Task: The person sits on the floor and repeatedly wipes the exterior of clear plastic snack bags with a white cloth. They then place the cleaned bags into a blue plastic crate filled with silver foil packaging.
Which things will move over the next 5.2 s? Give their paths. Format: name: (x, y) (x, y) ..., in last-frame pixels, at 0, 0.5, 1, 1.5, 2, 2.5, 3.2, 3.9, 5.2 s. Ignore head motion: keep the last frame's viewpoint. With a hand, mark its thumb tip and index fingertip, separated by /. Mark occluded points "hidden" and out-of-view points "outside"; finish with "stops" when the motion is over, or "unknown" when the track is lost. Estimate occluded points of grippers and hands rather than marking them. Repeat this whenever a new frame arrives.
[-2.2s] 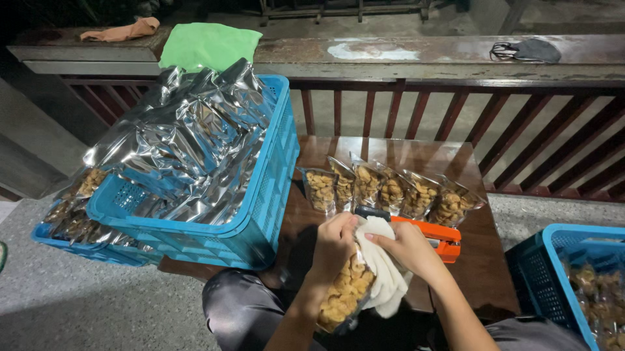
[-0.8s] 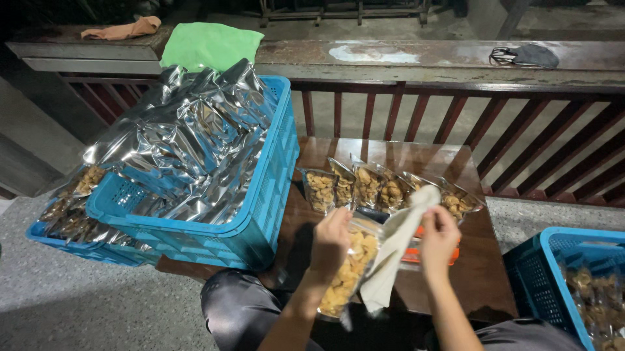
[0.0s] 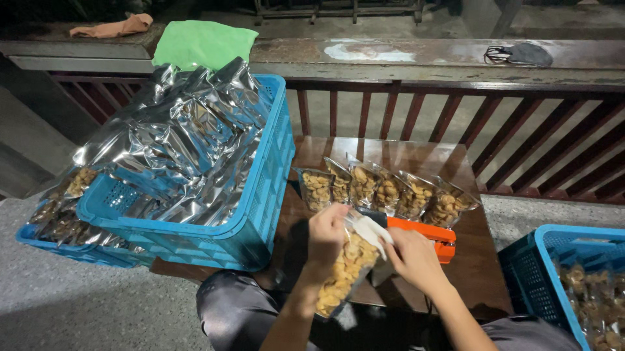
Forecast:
white cloth: (371, 232) (345, 314) (364, 236) (357, 202) (363, 233) (377, 260) (355, 253) (358, 266) (323, 233)
clear foil-backed snack bag: (349, 265) (370, 252) (357, 226) (370, 251) (336, 200) (349, 201) (345, 238) (320, 214) hidden
left hand: (341, 211)/(347, 210) (348, 194)/(338, 191) (354, 231)/(358, 212) (348, 237)/(354, 206) (328, 207)/(334, 197) (328, 199)/(335, 196) (327, 240)/(345, 213) (319, 196)/(315, 186) (314, 193)/(317, 186)
right hand: (384, 244)/(389, 240) (397, 242)/(366, 236) (354, 254)/(351, 222) (369, 199)/(379, 169) (349, 247)/(371, 215) (390, 241)/(394, 228) (352, 229)/(363, 192) (377, 253)/(374, 245) (346, 242)/(342, 235)

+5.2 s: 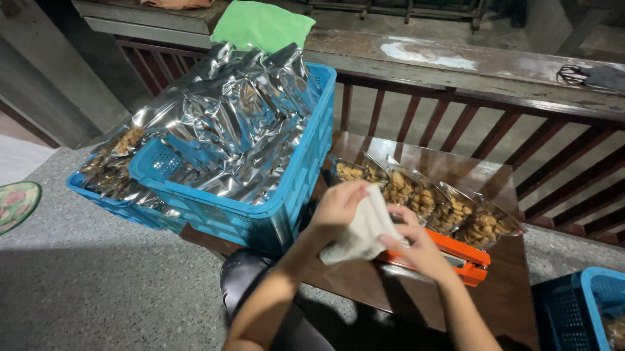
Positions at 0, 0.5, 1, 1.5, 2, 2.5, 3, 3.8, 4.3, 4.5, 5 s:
white cloth: (363, 229) (392, 253) (408, 245) (395, 237) (404, 275) (424, 271) (421, 264) (418, 244) (424, 249) (434, 237) (426, 244)
clear foil-backed snack bag: hidden (171, 116) (159, 114) (307, 171) (408, 211) (397, 245) (400, 247) (377, 267) (387, 278) (389, 268) (385, 281)
left hand: (364, 187)/(367, 181) (283, 122)/(271, 108) (182, 124)/(172, 131) (309, 159)/(307, 165) (416, 227)/(417, 213) (415, 194)/(416, 190) (426, 201)/(415, 198) (406, 218)/(406, 210) (405, 219)/(413, 215) (418, 219)/(426, 214) (421, 224)/(425, 223)
right hand: (385, 243)/(381, 235) (385, 217)/(370, 216) (407, 219)/(394, 213) (399, 213)/(391, 201) (444, 228)/(441, 217) (443, 233)/(435, 229) (435, 238)/(437, 226) (414, 244)/(423, 224) (422, 245)/(424, 214) (420, 246)/(428, 221) (428, 241)/(444, 207)

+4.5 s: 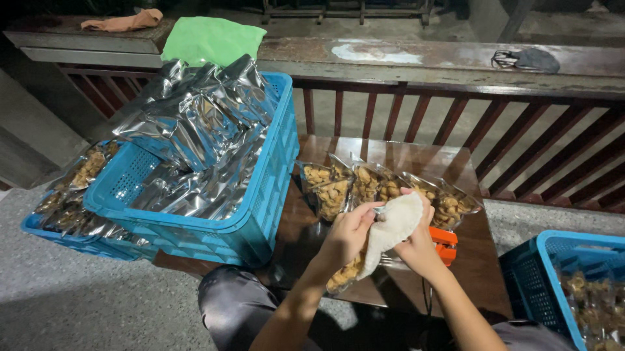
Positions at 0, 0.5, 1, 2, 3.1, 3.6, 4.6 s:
white cloth: (393, 226) (387, 234) (386, 233) (383, 234) (384, 258) (394, 237) (395, 221)
clear foil-backed snack bag: (349, 263) (344, 276) (347, 256) (355, 242) (342, 269) (338, 255) (360, 245)
left hand: (373, 211)/(381, 206) (375, 216)/(381, 215) (368, 209)/(377, 215) (356, 205)/(367, 207) (351, 208)/(359, 207) (331, 201)/(343, 196) (348, 186)/(338, 179)
right hand: (382, 237)/(385, 212) (389, 231)/(398, 196) (389, 237)/(387, 215) (382, 231)/(387, 209) (381, 230)/(378, 224) (408, 228)/(405, 218) (388, 225)/(377, 222)

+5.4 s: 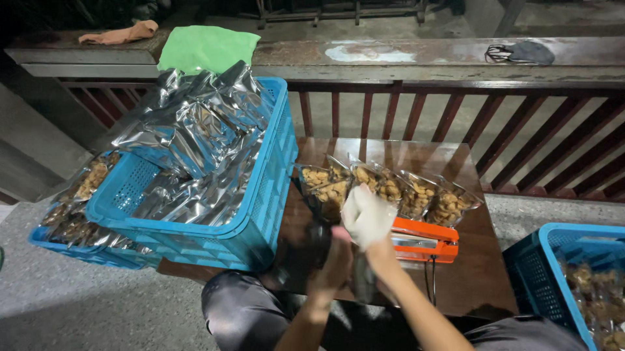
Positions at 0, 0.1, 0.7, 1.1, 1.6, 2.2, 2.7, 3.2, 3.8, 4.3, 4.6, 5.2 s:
white cloth: (368, 216) (367, 205) (361, 223) (368, 246) (366, 258) (375, 242) (356, 270) (340, 252) (322, 233) (317, 225) (338, 222) (243, 167)
clear foil-backed snack bag: (363, 255) (363, 244) (341, 212) (323, 202) (326, 208) (328, 203) (312, 235) (314, 212) (306, 188) hidden hidden hidden
left hand: (353, 239)/(356, 214) (355, 241)/(366, 220) (330, 216)/(356, 216) (286, 198)/(319, 180) (298, 197)/(313, 187) (314, 211)/(327, 193) (305, 211)/(308, 206) (304, 205)/(306, 201) (307, 191)/(296, 184) (307, 192)/(306, 182) (304, 163)/(300, 154) (181, 149)/(150, 154)
right hand: (358, 213)/(356, 200) (365, 208)/(361, 194) (351, 240)/(358, 208) (356, 248)/(372, 220) (355, 273)/(367, 244) (333, 237)/(350, 193) (344, 246)/(344, 211) (328, 210)/(330, 197) (323, 201)/(330, 184) (348, 237)/(348, 239) (331, 220)/(323, 216) (220, 161)/(218, 148)

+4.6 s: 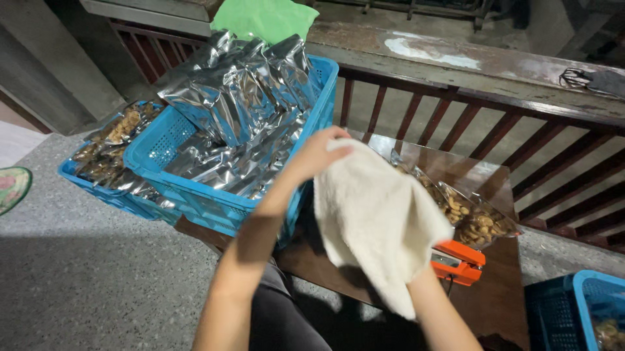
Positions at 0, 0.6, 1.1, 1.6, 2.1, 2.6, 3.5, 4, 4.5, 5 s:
white cloth: (376, 216) (293, 140) (312, 156) (417, 235) (427, 266) (435, 240) (414, 229) (418, 232) (409, 232) (426, 224)
clear foil-backed snack bag: (195, 98) (183, 91) (191, 65) (410, 197) (404, 255) (398, 257) (387, 268) (384, 271) (380, 277) (368, 250)
left hand: (352, 149)/(349, 138) (223, 110)/(193, 109) (237, 89)/(232, 90) (402, 262)/(411, 238) (408, 203)/(392, 191) (408, 212)/(401, 207) (386, 211)/(396, 210) (394, 218)/(402, 210) (392, 209)/(398, 208) (374, 210)/(379, 208)
right hand: (372, 213)/(363, 206) (272, 129)/(272, 115) (303, 151)/(301, 137) (422, 230)/(422, 219) (437, 241)/(434, 233) (428, 238)/(434, 221) (412, 239)/(411, 216) (408, 240)/(412, 206) (400, 244)/(404, 216) (428, 230)/(431, 213)

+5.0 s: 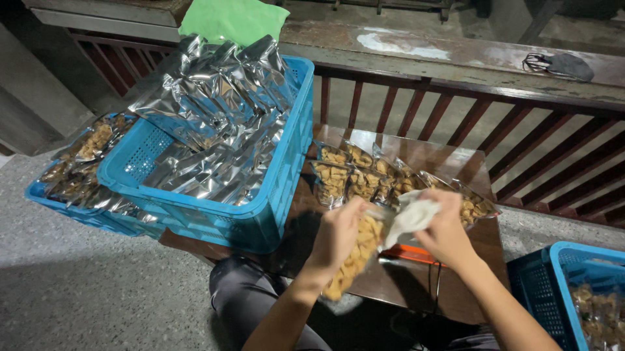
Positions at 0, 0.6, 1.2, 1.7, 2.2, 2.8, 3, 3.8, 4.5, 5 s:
white cloth: (410, 218) (386, 227) (390, 241) (422, 215) (373, 217) (370, 225) (372, 210) (402, 247) (361, 244) (381, 264)
clear foil-backed snack bag: (353, 252) (352, 265) (354, 266) (372, 247) (358, 230) (345, 192) (343, 199) (377, 200) (345, 203) (330, 210)
left hand: (358, 210)/(363, 207) (363, 206)/(366, 206) (364, 211)/(368, 212) (357, 185)/(356, 180) (341, 215)/(365, 203) (314, 198)/(360, 194) (327, 208)/(363, 204) (334, 179)/(328, 174) (335, 211)/(335, 188) (330, 201)/(331, 187)
right hand: (412, 225)/(414, 207) (387, 230)/(374, 216) (393, 238)/(383, 227) (408, 221)/(404, 222) (362, 245)/(366, 215) (347, 284)/(343, 247) (366, 257)/(357, 226) (380, 247)/(396, 222) (353, 250)/(372, 219) (360, 229)/(368, 189)

